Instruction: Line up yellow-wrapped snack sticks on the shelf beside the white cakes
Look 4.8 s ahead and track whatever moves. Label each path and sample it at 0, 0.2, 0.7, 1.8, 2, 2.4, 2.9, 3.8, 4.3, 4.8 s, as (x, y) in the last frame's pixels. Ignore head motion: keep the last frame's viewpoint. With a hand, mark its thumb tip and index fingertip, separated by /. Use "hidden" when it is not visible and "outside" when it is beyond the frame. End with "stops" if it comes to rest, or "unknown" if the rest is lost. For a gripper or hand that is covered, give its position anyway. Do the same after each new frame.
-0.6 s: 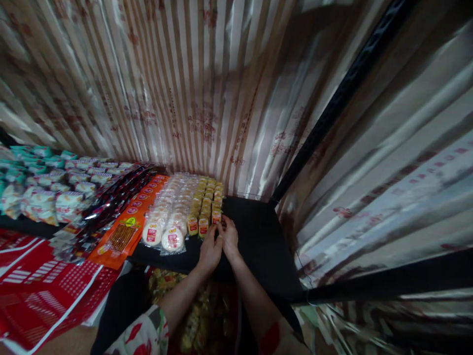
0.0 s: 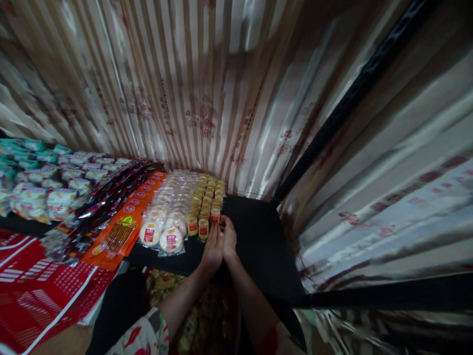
yellow-wrapped snack stick: hidden hidden hidden hidden hidden hidden (179, 299) (195, 314) (204, 300) (213, 277)

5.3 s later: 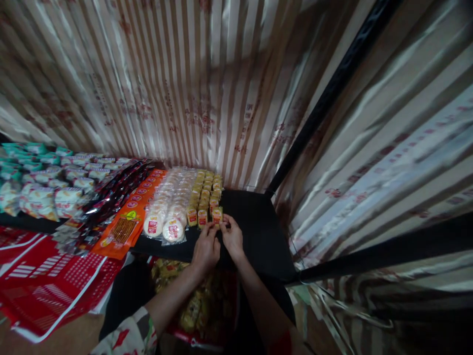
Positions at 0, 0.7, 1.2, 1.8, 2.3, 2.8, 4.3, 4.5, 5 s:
left hand: (216, 240)/(220, 227) (215, 238)/(218, 225) (219, 235)/(218, 222) (219, 236)/(218, 225) (219, 236)/(217, 224) (217, 234)/(217, 222) (176, 296)/(179, 292) (179, 297)/(182, 287) (182, 278)/(185, 260)
right hand: (221, 222)/(221, 217) (223, 212)/(221, 210) (223, 196)/(219, 193) (222, 195)/(221, 190) (225, 191)/(220, 186) unknown

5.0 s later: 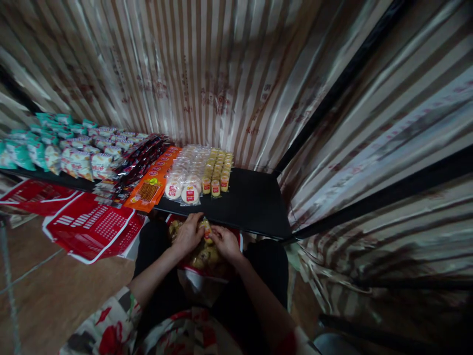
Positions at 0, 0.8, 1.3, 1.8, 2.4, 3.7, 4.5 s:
yellow-wrapped snack stick: (207, 232) (231, 190) (225, 187) stops
left hand: (202, 227)/(203, 215) (223, 213)/(227, 201) (216, 205)/(221, 196) (217, 206)/(222, 197) (214, 210)/(220, 205) (211, 249)/(215, 238) (207, 231)/(212, 235)
right hand: (211, 234)/(208, 228) (234, 195)/(234, 193) (228, 191)/(228, 189) (228, 190)/(229, 187) (229, 195)/(233, 191) (230, 247)/(227, 232) (225, 236)/(225, 236)

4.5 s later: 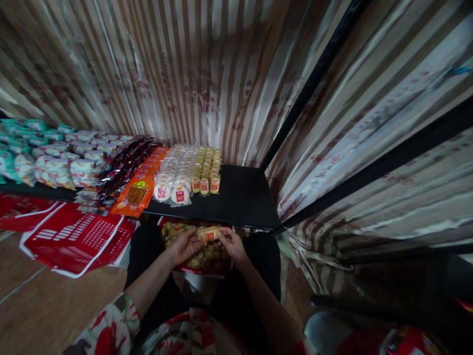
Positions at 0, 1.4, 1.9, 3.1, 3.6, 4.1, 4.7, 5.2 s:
yellow-wrapped snack stick: (208, 234) (215, 186) (213, 182) (214, 187) stops
left hand: (199, 230)/(204, 233) (212, 201)/(219, 193) (215, 201)/(218, 190) (213, 203)/(217, 191) (213, 203)/(216, 191) (213, 202)/(216, 192) (205, 231)/(209, 230) (198, 247)/(201, 242)
right hand: (217, 233)/(217, 232) (220, 192)/(219, 188) (215, 184)/(218, 177) unknown

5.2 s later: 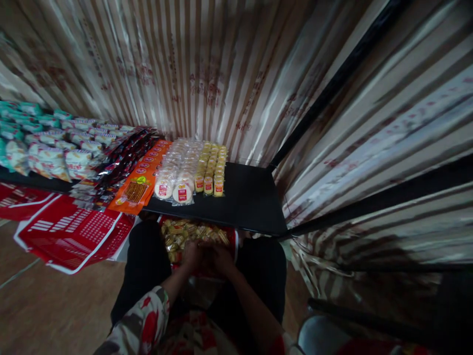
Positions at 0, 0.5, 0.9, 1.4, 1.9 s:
yellow-wrapped snack stick: hidden (207, 242) (221, 232) (236, 222) (241, 209)
left hand: (198, 249)/(202, 243) (196, 243)/(204, 233) (209, 230)/(215, 220) (229, 219)/(227, 223) (237, 206)/(235, 207)
right hand: (214, 253)/(206, 245) (211, 251)/(209, 237) (225, 241)/(222, 228) (240, 224)/(239, 215) (241, 214)/(238, 201)

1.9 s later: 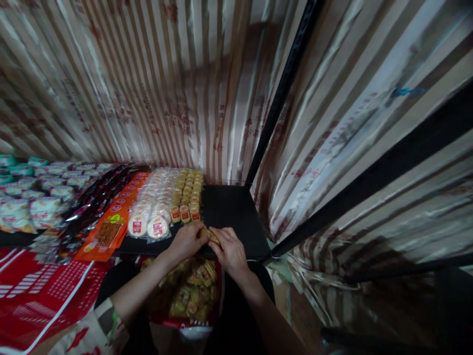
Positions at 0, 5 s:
yellow-wrapped snack stick: (212, 237) (207, 181)
left hand: (206, 234)/(206, 235) (179, 273)/(180, 268)
right hand: (212, 242)/(208, 228) (194, 274)/(190, 269)

